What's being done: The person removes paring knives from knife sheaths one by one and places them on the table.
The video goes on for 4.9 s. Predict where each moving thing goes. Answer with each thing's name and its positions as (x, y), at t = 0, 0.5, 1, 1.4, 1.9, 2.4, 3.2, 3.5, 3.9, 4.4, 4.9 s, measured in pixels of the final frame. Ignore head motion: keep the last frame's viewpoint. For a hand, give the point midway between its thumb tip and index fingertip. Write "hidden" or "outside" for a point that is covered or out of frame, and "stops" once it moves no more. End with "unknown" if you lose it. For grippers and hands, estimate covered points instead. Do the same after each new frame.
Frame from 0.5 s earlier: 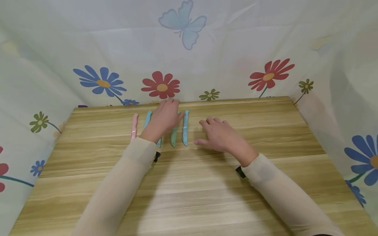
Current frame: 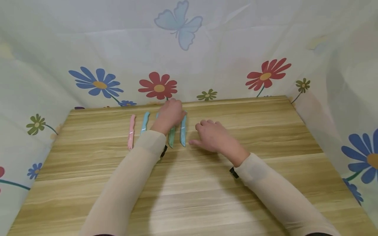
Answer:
blue paring knife: (184, 122) (184, 123) (184, 123) (185, 122) (185, 120) (186, 117) (185, 116) (185, 119) (186, 123) (186, 127) (187, 129)
blue knife sheath: (183, 137) (183, 137) (185, 134) (187, 134) (189, 132) (194, 129) (198, 125) (201, 126) (202, 126) stops
left hand: (179, 112) (180, 112) (179, 111) (179, 110) (178, 112) (178, 107) (175, 106) (174, 112) (173, 117) (172, 122) (173, 125)
right hand: (190, 135) (184, 138) (184, 140) (186, 140) (189, 139) (194, 134) (198, 130) (200, 129) (202, 128) stops

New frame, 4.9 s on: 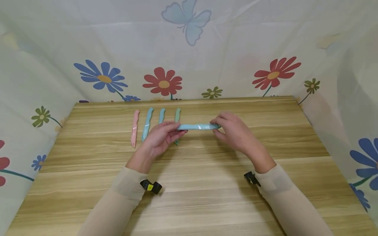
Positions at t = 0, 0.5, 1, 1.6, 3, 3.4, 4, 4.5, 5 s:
blue paring knife: (191, 127) (191, 127) (191, 127) (190, 128) (192, 131) (193, 132) (195, 134) stops
blue knife sheath: (209, 127) (208, 127) (208, 126) (207, 127) (205, 130) (205, 132) (203, 134) stops
left hand: (177, 123) (176, 123) (177, 121) (184, 124) (186, 131) (186, 132) (188, 134) stops
right hand: (208, 128) (207, 129) (207, 128) (206, 129) (204, 131) (201, 131) (199, 135) stops

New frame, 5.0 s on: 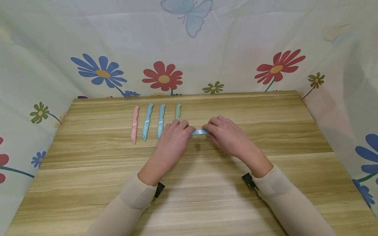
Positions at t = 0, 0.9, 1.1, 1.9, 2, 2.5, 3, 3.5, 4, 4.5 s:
blue paring knife: (196, 132) (194, 131) (194, 131) (192, 129) (192, 129) (191, 129) (190, 129) (189, 128) (190, 128) (202, 129)
blue knife sheath: (204, 132) (206, 130) (207, 130) (209, 129) (209, 129) (211, 128) (212, 127) (213, 127) (222, 124) (234, 127)
left hand: (189, 133) (187, 132) (187, 132) (184, 130) (184, 131) (183, 130) (182, 130) (180, 128) (180, 128) (191, 133)
right hand: (201, 133) (202, 131) (203, 131) (205, 130) (205, 130) (206, 129) (207, 128) (209, 128) (217, 125) (229, 128)

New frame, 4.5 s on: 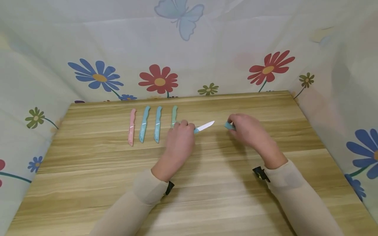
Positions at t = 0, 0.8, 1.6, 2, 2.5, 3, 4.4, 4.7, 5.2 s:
blue paring knife: (198, 129) (221, 136) (226, 134) (223, 130) (225, 130) (224, 129) (229, 136) stops
blue knife sheath: (229, 126) (240, 140) (237, 142) (236, 144) (236, 144) (235, 144) (246, 145) stops
left hand: (187, 133) (210, 142) (220, 143) (221, 141) (223, 140) (221, 140) (197, 128) (187, 121) (175, 113)
right hand: (224, 128) (230, 135) (230, 140) (229, 139) (229, 137) (228, 138) (213, 129) (209, 128) (198, 127)

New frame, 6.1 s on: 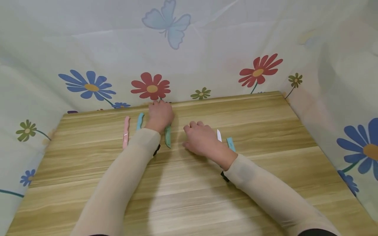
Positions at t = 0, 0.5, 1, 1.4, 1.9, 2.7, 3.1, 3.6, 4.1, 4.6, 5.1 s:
green paring knife with sheath: (168, 132) (170, 131) (172, 129) (173, 128) (176, 125) (174, 124) (176, 124) (178, 124) (177, 124) (174, 124) (171, 126)
left hand: (165, 110) (164, 111) (163, 112) (163, 112) (163, 110) (166, 107) (168, 106) (167, 112) (166, 118) (165, 123) (165, 127)
right hand: (181, 136) (177, 138) (176, 142) (177, 140) (182, 135) (186, 131) (188, 129) (192, 130) (196, 129) stops

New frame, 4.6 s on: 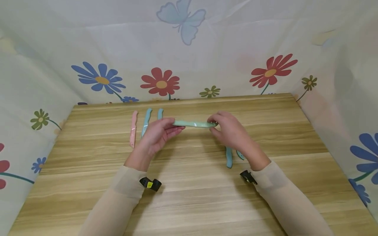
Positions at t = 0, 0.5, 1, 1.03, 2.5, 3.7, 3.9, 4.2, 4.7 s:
green paring knife with sheath: (195, 124) (195, 126) (195, 127) (195, 127) (197, 126) (198, 130) stops
left hand: (174, 120) (173, 124) (173, 124) (173, 124) (187, 127) (187, 131) (189, 132) stops
right hand: (205, 126) (205, 126) (205, 128) (205, 128) (205, 127) (201, 129) (200, 131) stops

